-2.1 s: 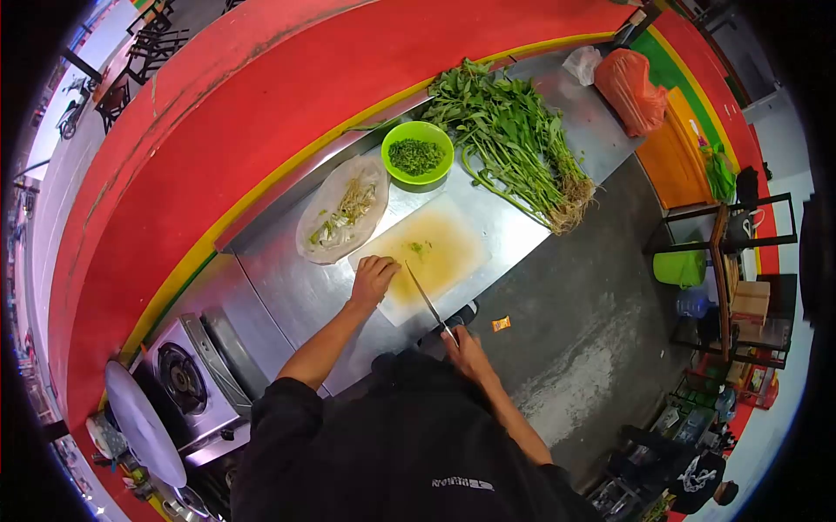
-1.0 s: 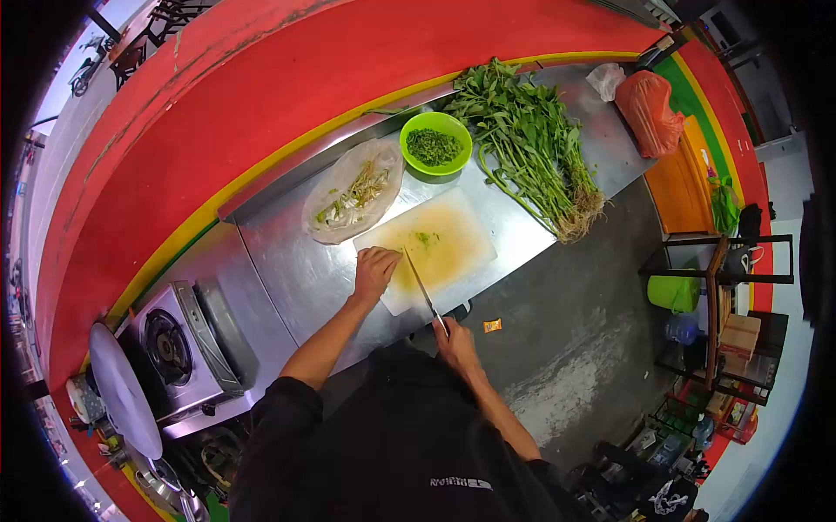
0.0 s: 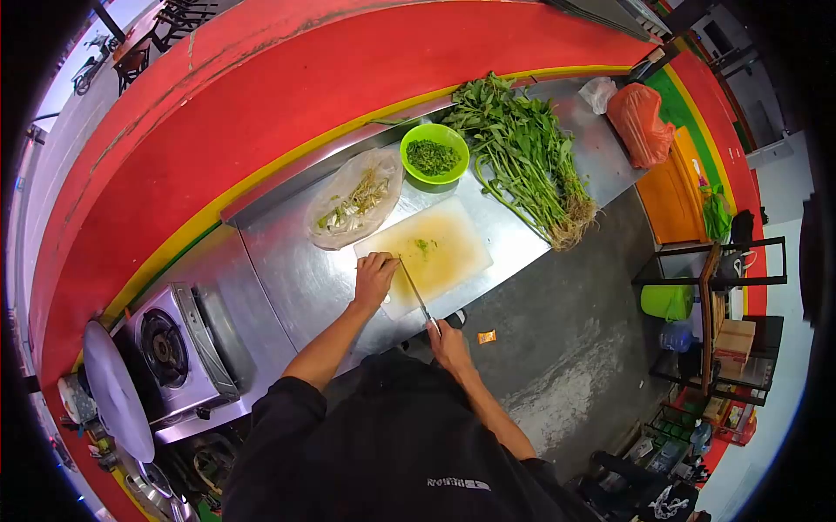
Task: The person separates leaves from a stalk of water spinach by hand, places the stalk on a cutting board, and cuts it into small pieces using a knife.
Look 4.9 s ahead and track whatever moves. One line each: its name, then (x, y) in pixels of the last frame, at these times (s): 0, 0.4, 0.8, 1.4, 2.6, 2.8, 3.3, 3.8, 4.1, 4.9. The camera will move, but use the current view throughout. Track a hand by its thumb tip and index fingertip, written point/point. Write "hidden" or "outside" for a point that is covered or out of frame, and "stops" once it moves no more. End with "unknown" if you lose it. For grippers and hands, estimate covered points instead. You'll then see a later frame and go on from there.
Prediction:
kitchen knife: (418, 295) (414, 293) (418, 294) (427, 289) (428, 291) (425, 287) (432, 278) (432, 286) (433, 287) (425, 273)
right hand: (428, 320)/(434, 326) (423, 313)/(433, 320) (427, 317)/(433, 325) (437, 312)/(442, 320) (440, 314)/(450, 323) (433, 309)/(444, 318) (442, 302)/(449, 311) (449, 308)/(456, 318) (450, 307)/(460, 317) (444, 299)/(452, 305)

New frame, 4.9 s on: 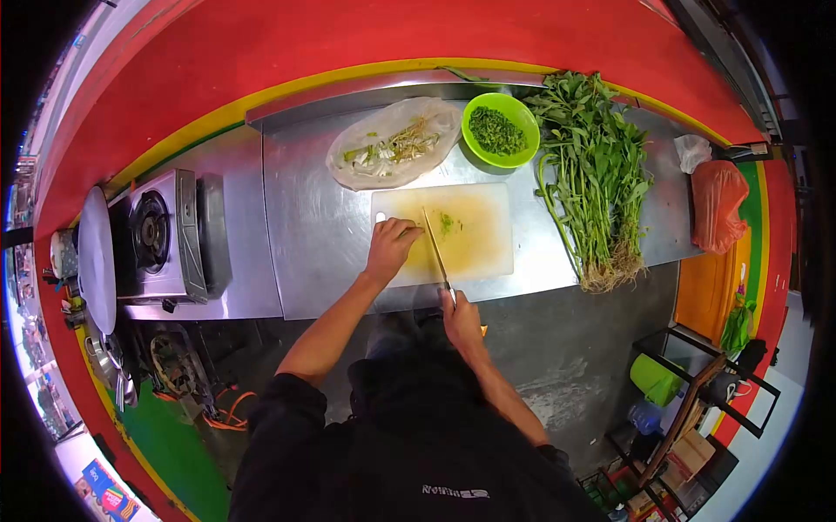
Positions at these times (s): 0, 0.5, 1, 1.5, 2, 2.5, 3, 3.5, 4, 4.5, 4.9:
kitchen knife: (438, 253) (434, 264) (438, 261) (434, 266) (433, 254) (427, 250) (427, 257) (426, 253) (422, 242) stops
right hand: (445, 290)/(451, 298) (439, 293)/(449, 302) (443, 295)/(449, 305) (438, 295)/(449, 305) (441, 291)/(449, 302) (433, 283)/(444, 293) (433, 290)/(442, 300) (432, 285)/(442, 295) (429, 276)/(440, 285) (428, 276)/(440, 283) (428, 282)/(439, 289)

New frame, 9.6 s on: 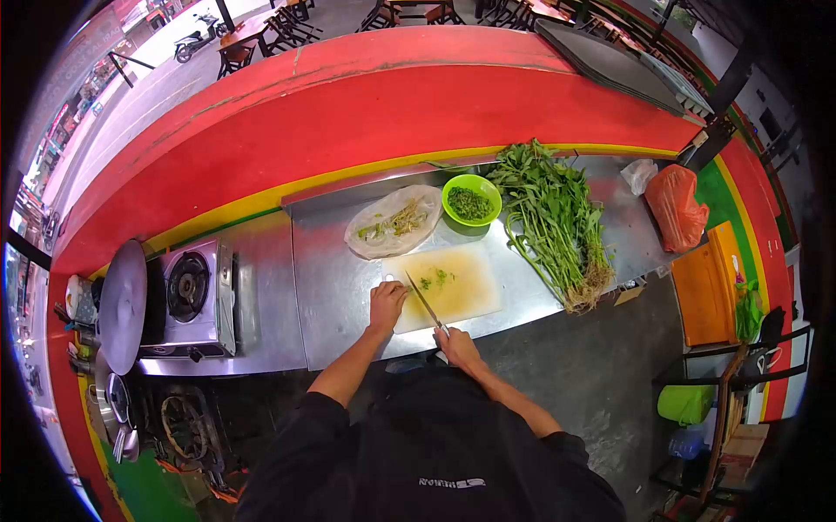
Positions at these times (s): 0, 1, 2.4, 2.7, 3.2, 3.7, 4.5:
right hand: (436, 326)/(446, 338) (431, 320)/(443, 329) (423, 315)/(436, 320) (428, 319)/(438, 327) (430, 315)/(441, 323) (433, 322)/(443, 332) (430, 318)/(442, 324)

